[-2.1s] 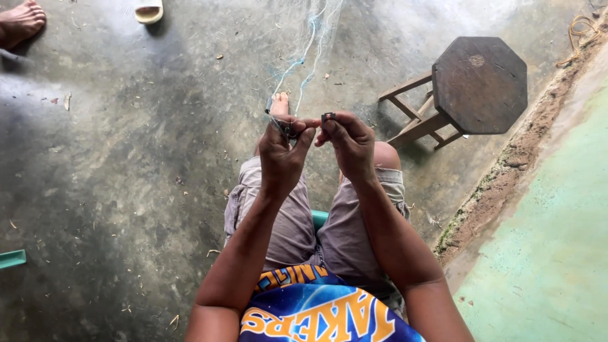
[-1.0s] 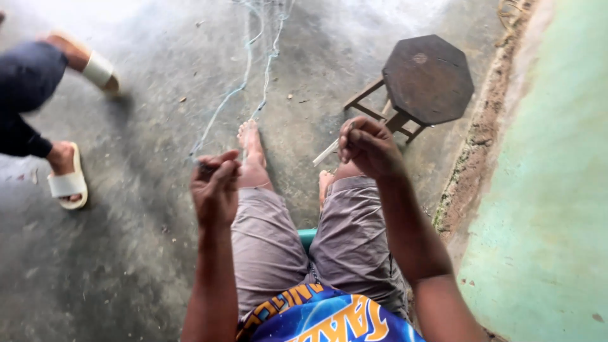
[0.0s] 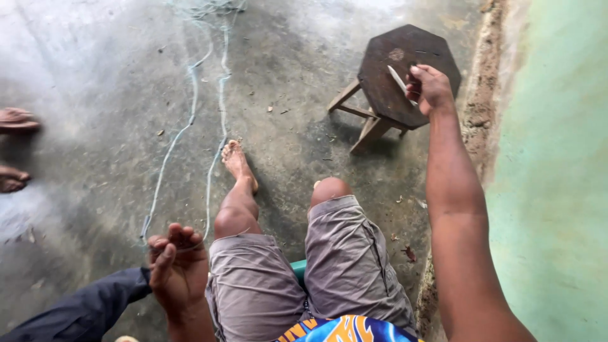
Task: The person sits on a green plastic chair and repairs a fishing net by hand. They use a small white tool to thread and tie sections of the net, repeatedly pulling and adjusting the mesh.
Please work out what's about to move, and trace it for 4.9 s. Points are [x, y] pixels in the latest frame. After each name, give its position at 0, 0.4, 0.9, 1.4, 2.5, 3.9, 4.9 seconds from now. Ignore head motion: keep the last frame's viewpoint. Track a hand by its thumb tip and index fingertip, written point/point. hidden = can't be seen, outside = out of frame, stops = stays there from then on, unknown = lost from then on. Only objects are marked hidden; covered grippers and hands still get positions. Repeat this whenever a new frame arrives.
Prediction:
fishing net with pale blue weighted line: [201, 123] [200, 137] [246, 156] [244, 134] [252, 126] [249, 113] [250, 149]
small razor blade: [383, 108] [398, 94] stops
left hand: [173, 249]/[162, 244] [183, 254]/[173, 252] [182, 330]/[185, 330] [173, 208]/[157, 209] [181, 213]/[175, 214] [191, 214]/[193, 216] [54, 298]/[36, 293]
right hand: [412, 66]/[414, 68] [417, 84]/[417, 84] [317, 129]/[294, 132] [392, 142]/[383, 138] [406, 132]/[394, 131] [418, 144]/[413, 139] [421, 110]/[415, 108]

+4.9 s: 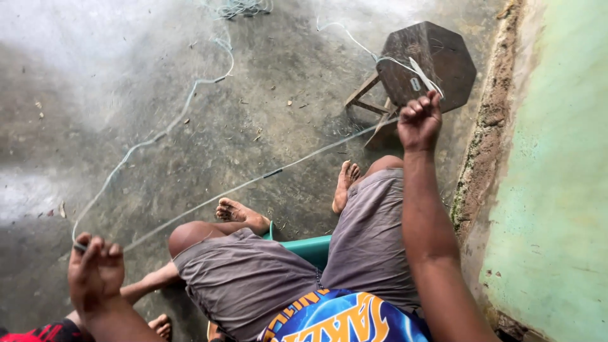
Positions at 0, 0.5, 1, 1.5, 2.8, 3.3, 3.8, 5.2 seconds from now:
fishing net with pale blue weighted line: [280, 119] [258, 128] [279, 129] [282, 118] [298, 115] [295, 112] [276, 111] [265, 131]
left hand: [98, 244]/[84, 237] [116, 216]/[107, 217] [120, 217]/[112, 219] [119, 214]/[112, 215] [286, 249]/[308, 247] [129, 232]/[146, 249] [162, 189]/[162, 184] [156, 207]/[148, 212]
right hand: [439, 93]/[433, 90] [427, 133]/[424, 135] [429, 137]/[425, 141] [426, 137]/[424, 147] [341, 174]/[335, 172] [422, 102]/[417, 102] [431, 138]/[421, 138] [437, 136]/[426, 134]

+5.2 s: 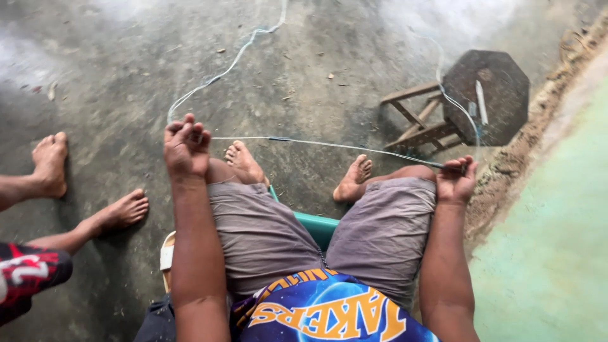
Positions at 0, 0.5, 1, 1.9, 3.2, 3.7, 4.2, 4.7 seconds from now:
fishing net with pale blue weighted line: [328, 90] [334, 93] [352, 93] [361, 83] [363, 102] [364, 106] [367, 110] [373, 110]
left hand: [188, 124]/[180, 126] [174, 125]/[164, 125] [167, 122]/[156, 121] [153, 104]/[152, 102] [311, 138]/[316, 139] [343, 148]/[339, 142] [343, 141]/[342, 140] [375, 145]/[370, 142]
right hand: [478, 161]/[470, 156] [481, 161]/[478, 155] [480, 162]/[479, 157] [478, 164]/[475, 161] [379, 163]/[371, 154] [383, 159]/[378, 161] [394, 154]/[390, 155] [375, 155]/[371, 144]

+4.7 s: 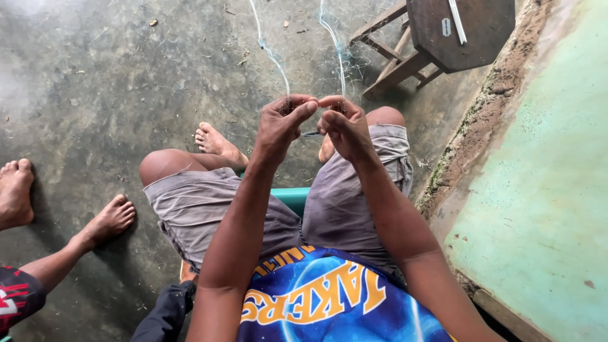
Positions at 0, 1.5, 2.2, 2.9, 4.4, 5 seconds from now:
fishing net with pale blue weighted line: [309, 62] [304, 45] [270, 43] [270, 24] [274, 29] [264, 28]
left hand: [317, 105]/[313, 102] [292, 96]/[294, 100] [262, 98]/[263, 100] [256, 93]/[256, 99] [276, 84]/[277, 88] [272, 76]/[272, 80]
right hand: [325, 115]/[320, 102] [323, 91]/[316, 92] [287, 87]/[285, 89] [304, 93]/[297, 95] [284, 65]/[280, 58] [283, 56]/[283, 56]

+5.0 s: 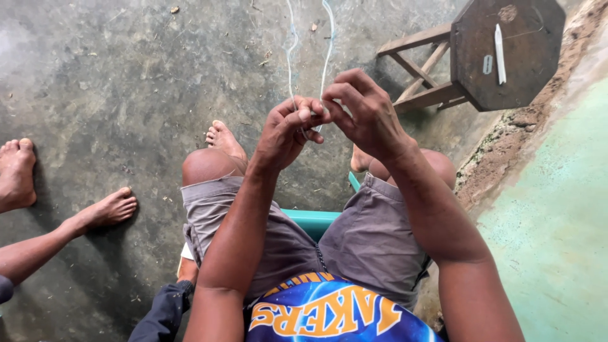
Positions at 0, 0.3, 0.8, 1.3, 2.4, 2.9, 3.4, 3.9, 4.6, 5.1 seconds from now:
fishing net with pale blue weighted line: [309, 65] [303, 60] [308, 76] [310, 85] [308, 40] [304, 15] [299, 33] [293, 40] [294, 50] [294, 52]
small razor blade: [487, 65] [487, 65] [487, 65] [487, 65] [487, 65] [464, 66] [448, 43] [320, 106] [310, 102] [309, 103]
left hand: [308, 113]/[307, 116] [306, 114]/[304, 116] [306, 120]/[304, 122] [309, 124]/[305, 123] [290, 122]/[284, 121] [287, 116]/[283, 116] [283, 112]/[280, 111] [293, 113]/[290, 113] [302, 114]/[297, 113] [303, 113]/[298, 113]
right hand: [325, 99]/[326, 100] [321, 118]/[322, 105] [326, 124]/[331, 119] [322, 120]/[333, 116] [445, 78]/[498, 62] [451, 78]/[465, 70] [450, 51]/[454, 46] [318, 110]/[322, 104] stops

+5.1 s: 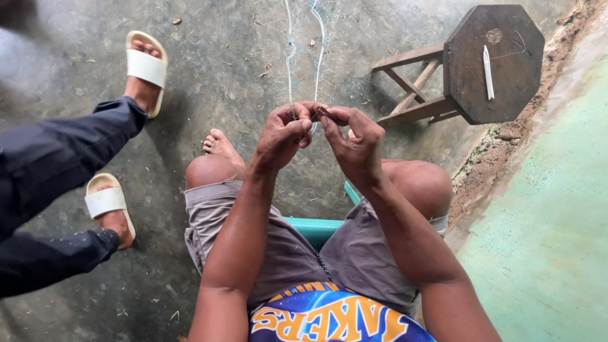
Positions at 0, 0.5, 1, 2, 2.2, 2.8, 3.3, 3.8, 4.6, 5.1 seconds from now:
fishing net with pale blue weighted line: [305, 65] [306, 66] [306, 68] [305, 68] [305, 70] [303, 68] [342, 61] [368, 91] [353, 99] [337, 94]
small razor blade: [321, 112] [321, 111] [320, 112] [323, 114] [324, 116] [372, 94] hidden hidden hidden hidden
left hand: [310, 123]/[305, 123] [311, 124]/[305, 124] [310, 123]/[305, 123] [312, 124]/[306, 125] [311, 124]/[305, 125] [304, 119]/[300, 121] [302, 107]/[305, 111] [329, 139]/[328, 138] [317, 161]/[319, 167] [317, 181]/[304, 171]
right hand: [324, 116]/[328, 113] [324, 115]/[326, 113] [324, 116]/[326, 113] [325, 117]/[325, 116] [324, 117]/[325, 116] [368, 96]/[369, 95] [403, 111]/[398, 110] [442, 179]/[439, 176] [419, 204]/[416, 203] [402, 190]/[398, 191]

